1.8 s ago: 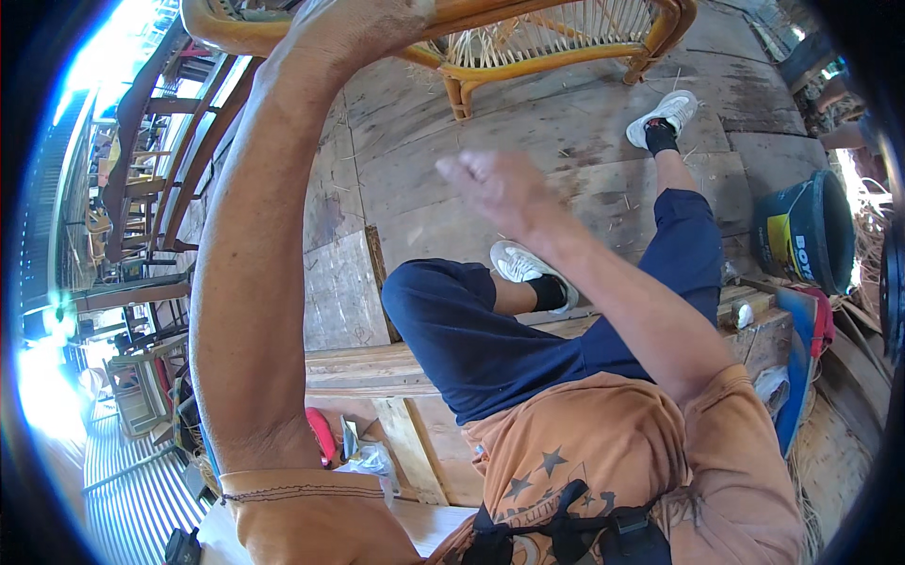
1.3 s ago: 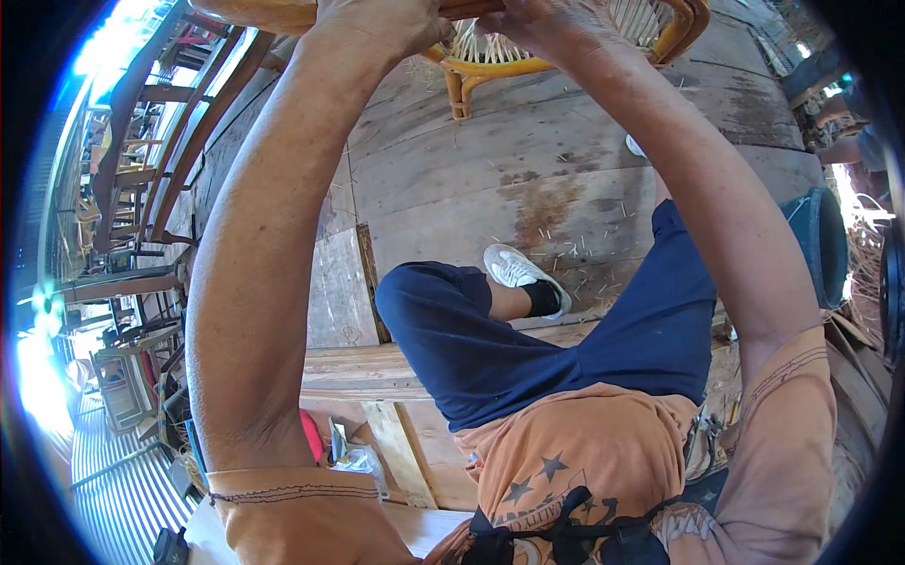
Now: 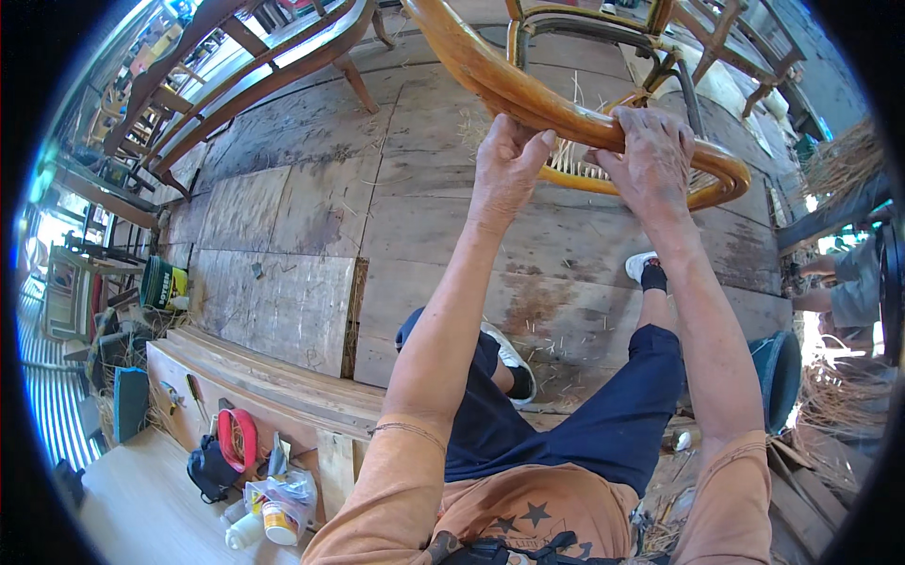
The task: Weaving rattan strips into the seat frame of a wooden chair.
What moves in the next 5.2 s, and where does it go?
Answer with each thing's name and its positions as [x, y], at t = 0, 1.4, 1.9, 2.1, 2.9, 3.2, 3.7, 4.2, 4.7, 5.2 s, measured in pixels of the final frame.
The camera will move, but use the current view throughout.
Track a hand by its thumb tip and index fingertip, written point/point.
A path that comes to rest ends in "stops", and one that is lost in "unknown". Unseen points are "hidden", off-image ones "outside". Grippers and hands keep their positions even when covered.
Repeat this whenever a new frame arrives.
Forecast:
rattan chair frame: [580, 113] [578, 147] [572, 159] [540, 232] [524, 303] [530, 306] [519, 315] [519, 314] [517, 312] [538, 312]
left hand: [553, 134]/[545, 111] [533, 179]/[533, 162] [521, 201]/[516, 177] [488, 301]/[504, 287] [533, 412]/[530, 406] [547, 364]/[544, 371] [553, 376]/[553, 380] [552, 379]/[552, 384] [544, 382]/[543, 384] [530, 382]/[531, 382]
right hand: [603, 149]/[617, 112] [667, 196]/[690, 154] [689, 229]/[696, 193] [668, 325]/[681, 298] [608, 422]/[617, 405] [606, 422]/[615, 405] [606, 423]/[615, 404] [608, 422]/[616, 403] [607, 421]/[615, 403] [697, 469]/[700, 464]

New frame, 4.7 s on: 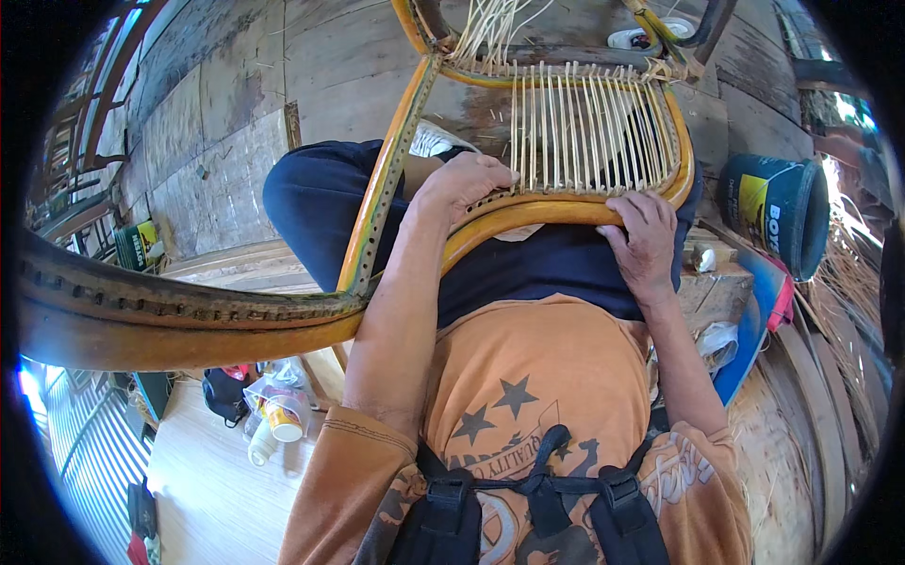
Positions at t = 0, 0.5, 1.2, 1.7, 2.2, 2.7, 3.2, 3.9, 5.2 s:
black-handled shears: hidden [658, 370] [657, 360] [656, 364] [656, 359] [724, 351] [584, 119] [579, 116] [632, 386]
pale rattan strip: [513, 133] [516, 129] [528, 132] [525, 133] [517, 128] [514, 85] [532, 64] [537, 68] [515, 101]
left hand: [513, 179]/[514, 182] [494, 181]/[498, 181] [501, 180]/[502, 180] [508, 190]/[507, 194] [516, 179]/[513, 185] [492, 92]/[500, 102] [513, 65]/[527, 75] [527, 73]/[540, 85] [479, 135]/[480, 135]
right hand: [608, 230]/[615, 204] [725, 309]/[728, 303] [639, 367]/[644, 366] [633, 375]/[660, 365] [626, 376]/[653, 368] [696, 342]/[692, 336] [561, 133]/[569, 166] [552, 130]/[562, 152] [710, 302]/[711, 300]

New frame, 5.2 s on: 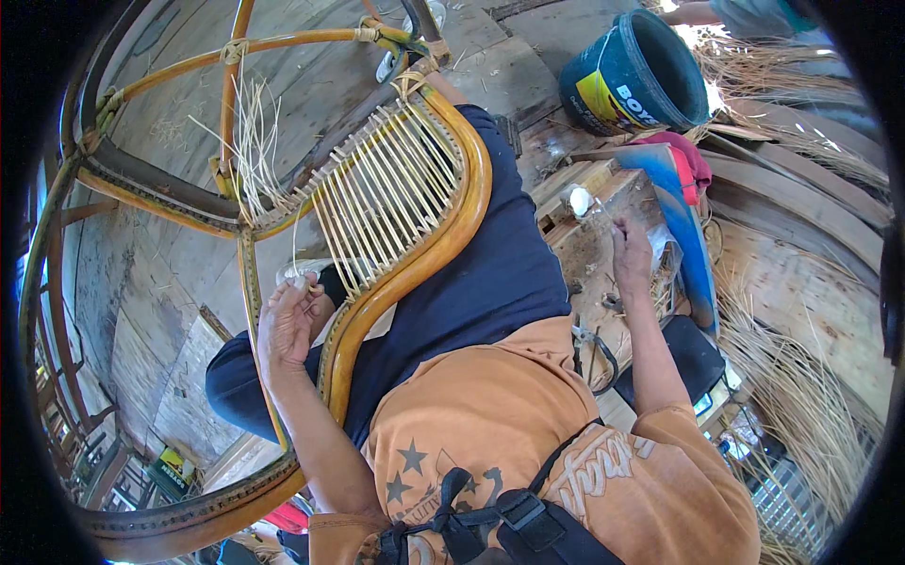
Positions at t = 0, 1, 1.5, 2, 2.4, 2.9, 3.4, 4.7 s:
short thin glue stick: [604, 218] [569, 177] [352, 234] [353, 244] [353, 243] [348, 250] [372, 241] [601, 197]
pale rattan strip: [296, 243] [300, 238] [297, 239] [298, 240] [299, 238] [296, 241] [301, 236] [322, 249]
left hand: [299, 281]/[305, 276] [309, 267]/[320, 263] [308, 259]/[318, 254] [311, 257]/[321, 253] [314, 257]/[325, 250] [311, 261]/[322, 260] [311, 269]/[315, 268] [348, 289]/[350, 291]
right hand: [615, 229]/[615, 227] [580, 192]/[578, 186] [359, 229]/[357, 222] [359, 241]/[356, 236] [357, 241]/[363, 237] [355, 250]/[355, 243] [395, 233]/[392, 225] [598, 192]/[608, 172]

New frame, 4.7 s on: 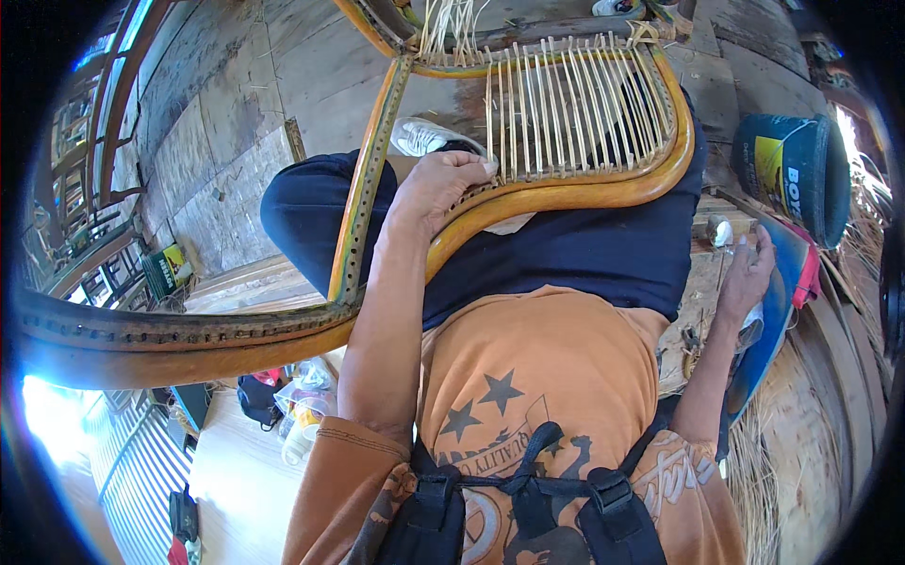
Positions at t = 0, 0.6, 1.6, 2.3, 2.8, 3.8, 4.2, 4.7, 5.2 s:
rattan chair frame: [424, 78] [426, 78] [439, 78] [445, 77] [449, 76] [446, 77] [447, 76] [440, 74] [436, 78]
right hand: [746, 238]/[760, 228] [717, 214]/[722, 198] [518, 179]/[511, 166] [518, 180]/[511, 164] [518, 182]/[509, 166] [522, 203]/[515, 186] [524, 199]/[516, 188] [524, 206]/[514, 192] [526, 193]/[522, 184]

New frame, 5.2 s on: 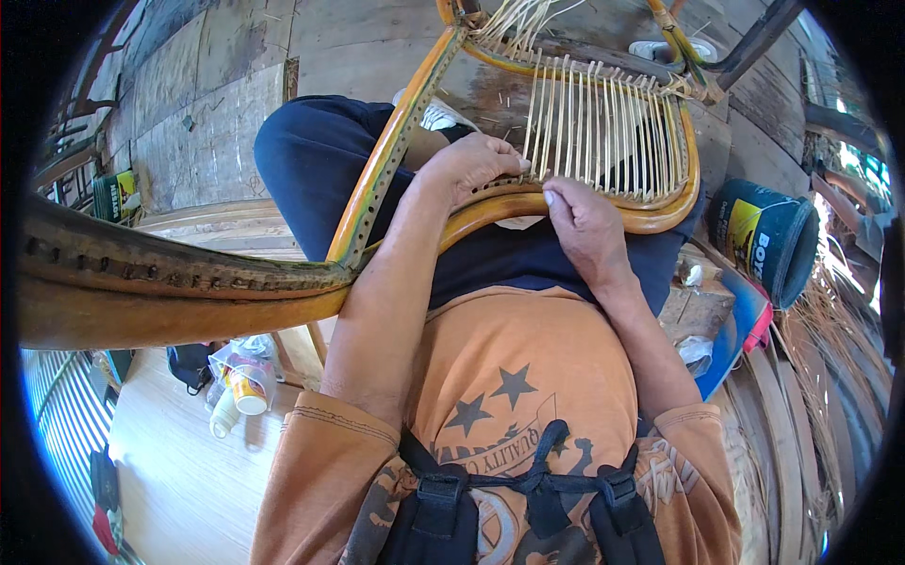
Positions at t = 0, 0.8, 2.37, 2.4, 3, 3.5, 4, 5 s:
rattan chair frame: [478, 59] [527, 63] [478, 57] [477, 57] [477, 61] [480, 63] [477, 60] [526, 66]
long pointed rattan stick: hidden hidden [685, 305] [685, 305] [643, 206] [611, 186] [585, 151] [617, 328]
left hand: [526, 168]/[525, 171] [509, 156]/[508, 157] [527, 165]/[528, 171] [527, 166]/[527, 172] [528, 172]/[523, 177] [530, 174]/[519, 178] [525, 175]/[515, 178] [500, 166]/[503, 160]
right hand: [554, 196]/[551, 187] [662, 354]/[663, 351] [724, 303]/[721, 296] [715, 302]/[713, 296] [612, 200]/[617, 194] [575, 181]/[575, 178] [553, 165]/[556, 161] [622, 358]/[622, 358]

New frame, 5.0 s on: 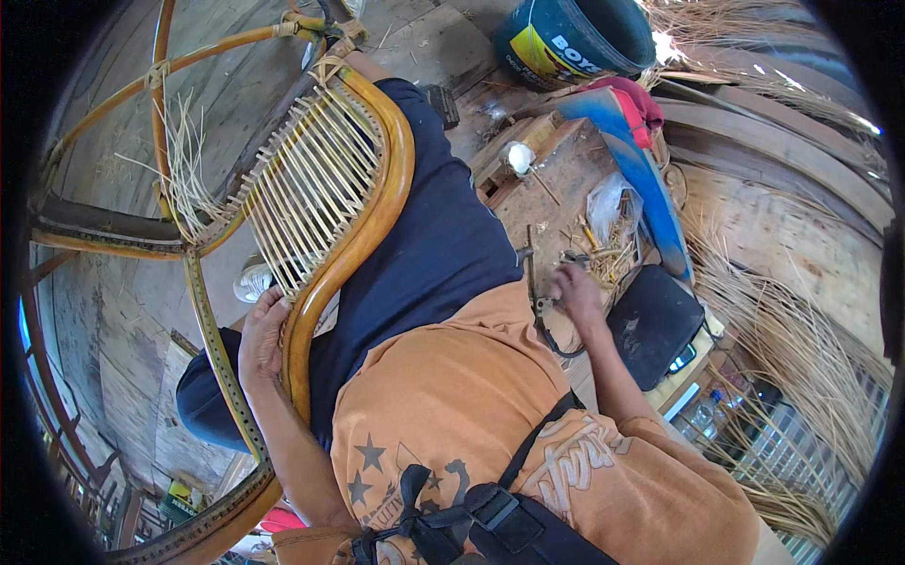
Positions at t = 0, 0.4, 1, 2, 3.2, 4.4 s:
rattan chair frame: [226, 233] [227, 235] [228, 232] [217, 236] [212, 257] [208, 269]
left hand: [289, 300]/[290, 290] [287, 299]/[289, 291] [286, 299]/[289, 291] [292, 298]/[299, 295] [308, 286]/[310, 286] [309, 274]/[311, 268]
right hand: [559, 273]/[562, 271] [627, 229]/[628, 226] [634, 228]/[633, 224] [559, 267]/[557, 261] outside [298, 291]/[296, 290]

